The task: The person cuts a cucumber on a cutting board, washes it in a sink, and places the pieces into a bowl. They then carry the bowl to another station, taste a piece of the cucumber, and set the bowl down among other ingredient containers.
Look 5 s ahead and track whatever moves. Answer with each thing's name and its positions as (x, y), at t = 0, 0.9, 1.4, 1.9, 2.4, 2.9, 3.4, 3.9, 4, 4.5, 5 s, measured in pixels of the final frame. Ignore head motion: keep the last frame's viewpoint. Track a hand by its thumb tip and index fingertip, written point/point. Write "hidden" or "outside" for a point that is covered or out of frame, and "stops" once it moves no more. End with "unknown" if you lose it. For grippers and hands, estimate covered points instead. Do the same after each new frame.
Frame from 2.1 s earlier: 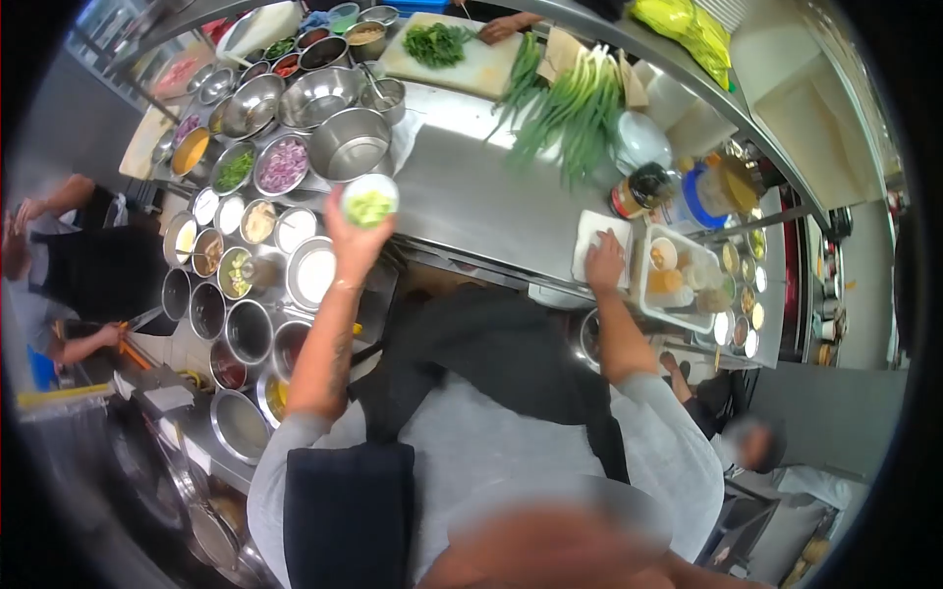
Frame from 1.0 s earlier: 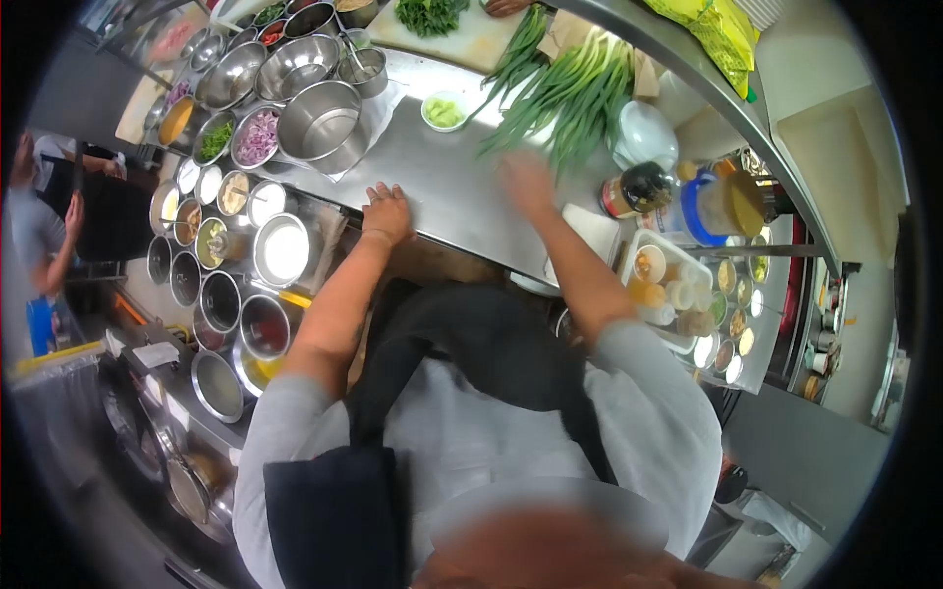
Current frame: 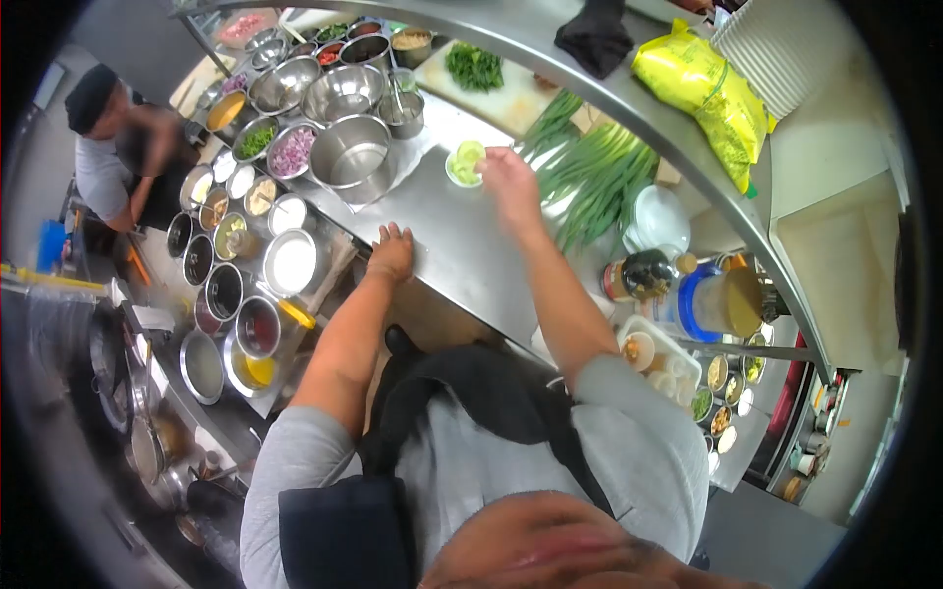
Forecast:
left hand: (406, 277)/(405, 227) (407, 281)/(405, 230) (407, 277)/(405, 236) (402, 275)/(407, 251) (407, 276)/(412, 255) (413, 259)/(417, 243) (413, 250)/(416, 244) stops
right hand: (479, 164)/(479, 158) (478, 290)/(481, 242) (554, 328)/(577, 313) (497, 362)/(519, 344) (436, 395)/(452, 377) (484, 403)/(499, 392) (481, 374)/(483, 370) (484, 387)/(486, 381) (479, 381)/(480, 373) (525, 339)/(544, 322) (513, 343)/(542, 327)

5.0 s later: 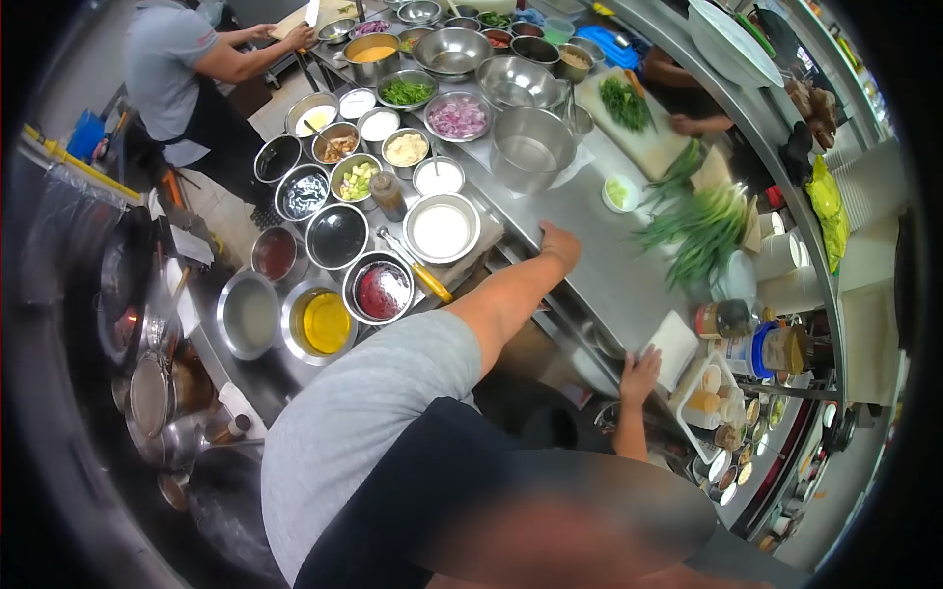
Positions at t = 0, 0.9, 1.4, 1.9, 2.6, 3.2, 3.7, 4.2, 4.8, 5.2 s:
left hand: (567, 252)/(565, 246) (567, 251)/(563, 246) (641, 350)/(651, 343) (661, 517)/(668, 500) (672, 513)/(674, 483) (691, 516)/(667, 501) (699, 508)/(665, 497) (703, 509)/(665, 500) (702, 471)/(689, 471) (603, 334)/(622, 320)

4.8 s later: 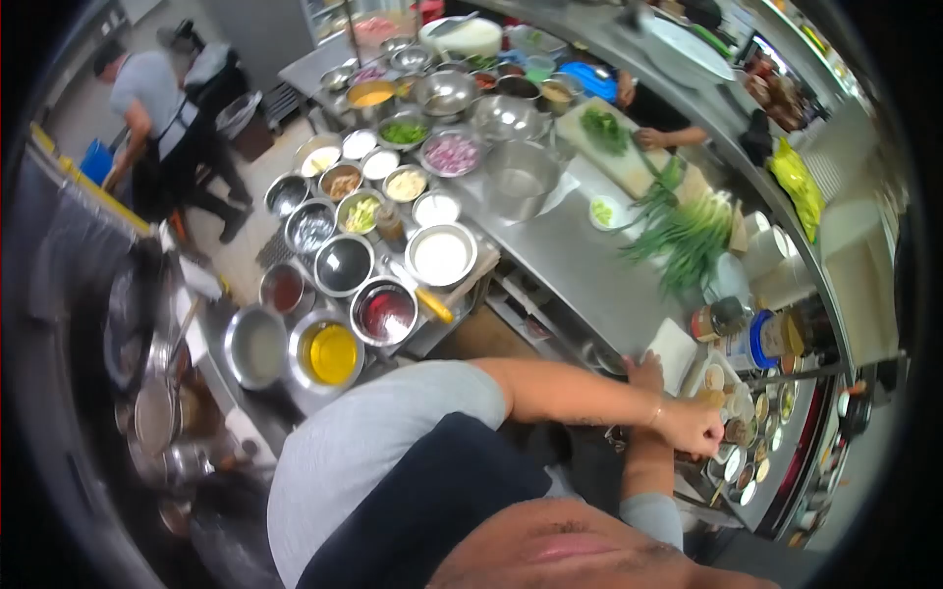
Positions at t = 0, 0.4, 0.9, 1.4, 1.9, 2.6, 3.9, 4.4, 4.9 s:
left hand: (713, 448)/(699, 452) (599, 338)/(615, 324) (560, 307)/(557, 297) (561, 306)/(557, 301) (566, 300)/(560, 301) (559, 298)/(553, 294) (562, 307)/(563, 288) stops
right hand: (626, 358)/(653, 349) (628, 359)/(652, 352) (629, 364)/(644, 365) (573, 429)/(577, 424) (606, 434)/(610, 433) (668, 460)/(681, 450) (666, 461)/(672, 458) (670, 456)/(673, 455) (668, 454)/(671, 454)

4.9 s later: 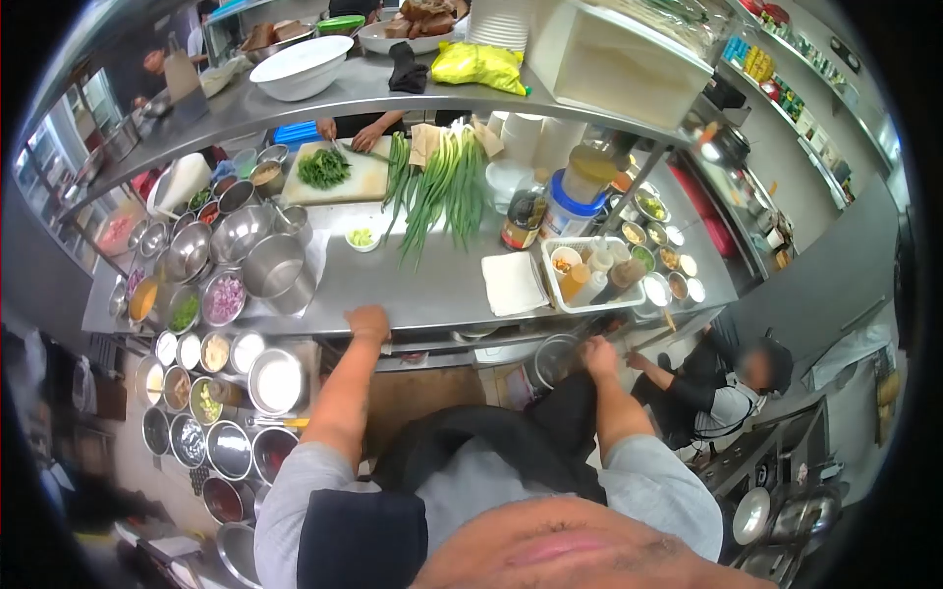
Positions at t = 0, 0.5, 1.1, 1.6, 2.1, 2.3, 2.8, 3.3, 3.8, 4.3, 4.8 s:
left hand: (387, 333)/(381, 321) (442, 272)/(415, 293) (415, 556)/(412, 403) (166, 526)/(208, 550) (162, 513)/(187, 516) (328, 358)/(312, 341) (408, 332)/(399, 321) (390, 335)/(382, 318) stops

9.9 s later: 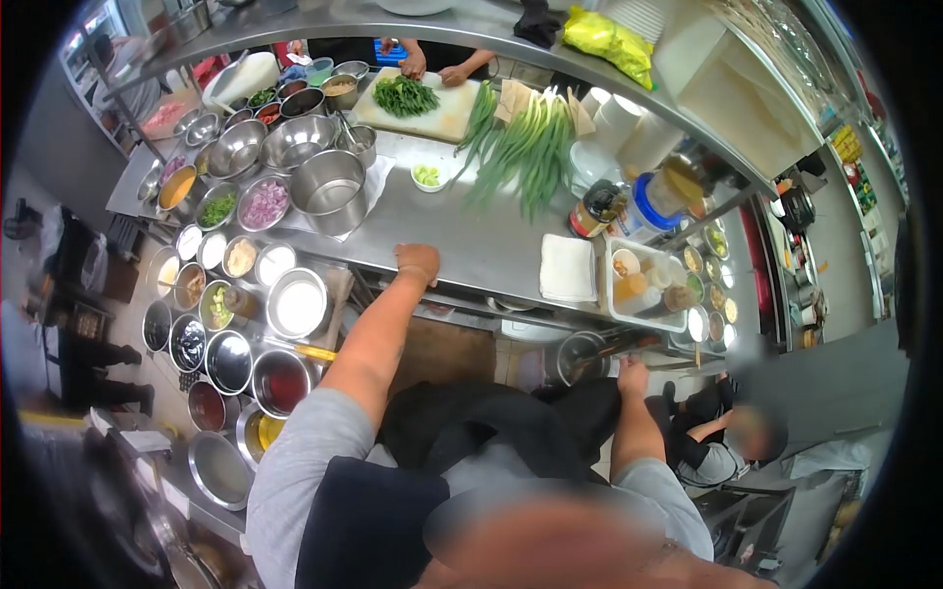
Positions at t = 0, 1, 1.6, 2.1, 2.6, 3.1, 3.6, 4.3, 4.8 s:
left hand: (430, 283)/(428, 265) (431, 284)/(427, 266) (432, 284)/(427, 265) (432, 284)/(427, 265) (432, 285)/(427, 264) (430, 283)/(428, 265) (431, 282)/(427, 264) (433, 231)/(419, 224) (427, 176)/(415, 167)
right hand: (623, 357)/(627, 359) (624, 358)/(628, 362) (625, 358)/(628, 361) (623, 357)/(627, 360) (624, 357)/(628, 360) (625, 357)/(628, 361) (626, 359)/(630, 363) (629, 368)/(631, 373) (636, 387)/(638, 391)

